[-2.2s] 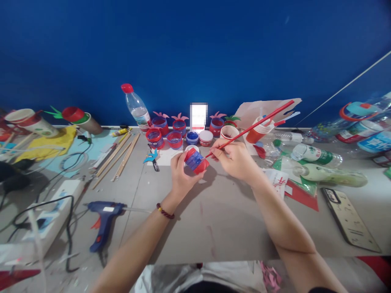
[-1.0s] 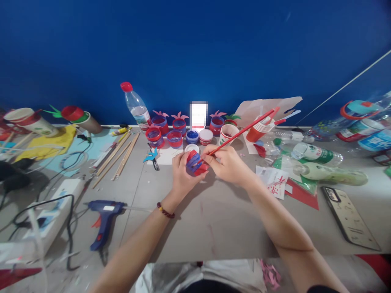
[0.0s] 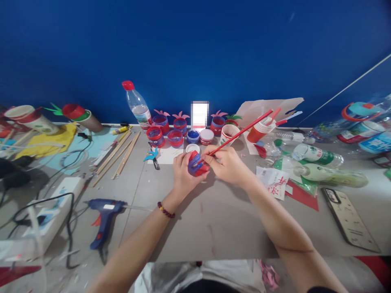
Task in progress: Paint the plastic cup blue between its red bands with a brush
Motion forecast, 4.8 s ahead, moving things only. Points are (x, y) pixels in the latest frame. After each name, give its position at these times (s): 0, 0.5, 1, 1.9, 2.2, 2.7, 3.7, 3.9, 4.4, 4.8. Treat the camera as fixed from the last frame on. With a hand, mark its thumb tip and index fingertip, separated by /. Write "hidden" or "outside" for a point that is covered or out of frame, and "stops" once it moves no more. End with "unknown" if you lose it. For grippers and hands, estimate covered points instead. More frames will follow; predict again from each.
long red paintbrush: (234, 137) (241, 131) (239, 137) (245, 130) (243, 136) (238, 138) (237, 138) (245, 132) (250, 125) (243, 129)
right hand: (204, 155)/(204, 163) (212, 146)/(212, 156) (209, 150)/(208, 158) (214, 143)/(214, 152) (211, 149)/(209, 157) (205, 153)/(203, 162) (206, 153)/(205, 162) (210, 148)/(209, 157) (217, 140)/(218, 148) (211, 145)/(213, 152)

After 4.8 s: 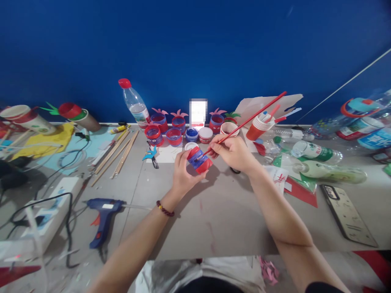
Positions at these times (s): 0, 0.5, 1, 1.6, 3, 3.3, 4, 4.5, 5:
long red paintbrush: (242, 126) (256, 117) (241, 125) (273, 121) (271, 128) (252, 127) (254, 123) (257, 128) (254, 126)
right hand: (210, 143)/(212, 150) (223, 130)/(227, 138) (213, 138)/(216, 146) (231, 124)/(226, 131) (231, 128)/(220, 132) (218, 140)/(216, 144) (222, 138)/(223, 144) (218, 144)/(216, 151) (218, 143)/(217, 149)

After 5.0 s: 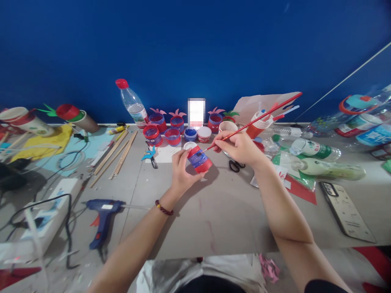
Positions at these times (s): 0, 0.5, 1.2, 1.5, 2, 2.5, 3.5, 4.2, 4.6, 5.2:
long red paintbrush: (250, 124) (252, 126) (246, 130) (252, 122) (247, 123) (253, 122) (245, 125) (246, 125) (249, 122) (241, 128)
right hand: (215, 142)/(214, 148) (216, 142)/(213, 147) (210, 147)/(208, 153) (217, 140)/(216, 146) (214, 143)/(215, 149) (219, 137)/(220, 143) (213, 143)/(215, 149) (214, 144)/(214, 149) (217, 142)/(218, 147) (211, 149)/(210, 154)

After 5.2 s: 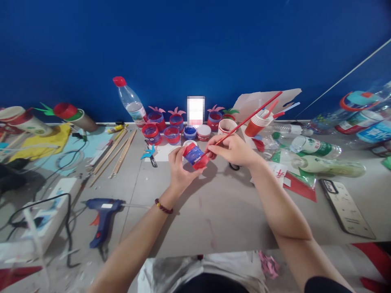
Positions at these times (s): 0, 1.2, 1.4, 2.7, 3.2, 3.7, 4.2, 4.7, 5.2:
long red paintbrush: (241, 125) (238, 154) (239, 155) (248, 120) (251, 116) (253, 122) (253, 117) (252, 123) (256, 117)
right hand: (210, 147)/(209, 152) (211, 171)/(200, 136) (211, 168)/(200, 138) (212, 138)/(212, 142) (216, 132)/(217, 139) (209, 142)/(206, 149) (212, 136)/(212, 145) (209, 141)/(206, 150) (213, 137)/(212, 147)

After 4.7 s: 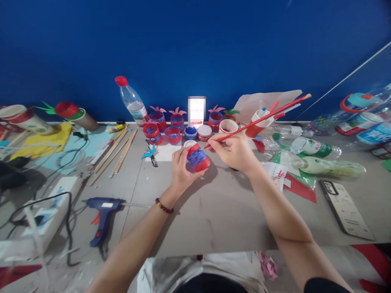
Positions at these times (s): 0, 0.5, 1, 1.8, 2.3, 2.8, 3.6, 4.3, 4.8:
long red paintbrush: (254, 123) (258, 117) (258, 122) (256, 119) (255, 126) (262, 117) (249, 121) (261, 113) (251, 118)
right hand: (210, 141)/(208, 150) (214, 137)/(213, 147) (214, 139)/(212, 149) (217, 135)/(216, 144) (208, 147)/(204, 156) (217, 138)/(216, 148) (207, 141)/(208, 149) (216, 135)/(215, 144) (209, 139)/(211, 148)

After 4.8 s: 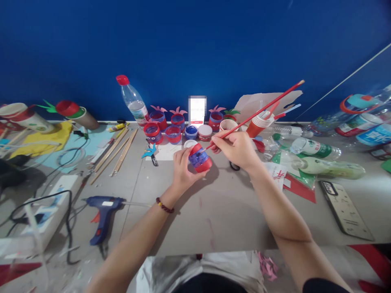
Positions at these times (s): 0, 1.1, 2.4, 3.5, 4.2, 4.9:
long red paintbrush: (252, 118) (253, 120) (253, 119) (252, 121) (244, 126) (253, 125)
right hand: (209, 138)/(212, 147) (211, 141)/(209, 151) (215, 137)/(214, 147) (214, 137)/(213, 147) (207, 146)/(206, 157) (210, 146)/(208, 157)

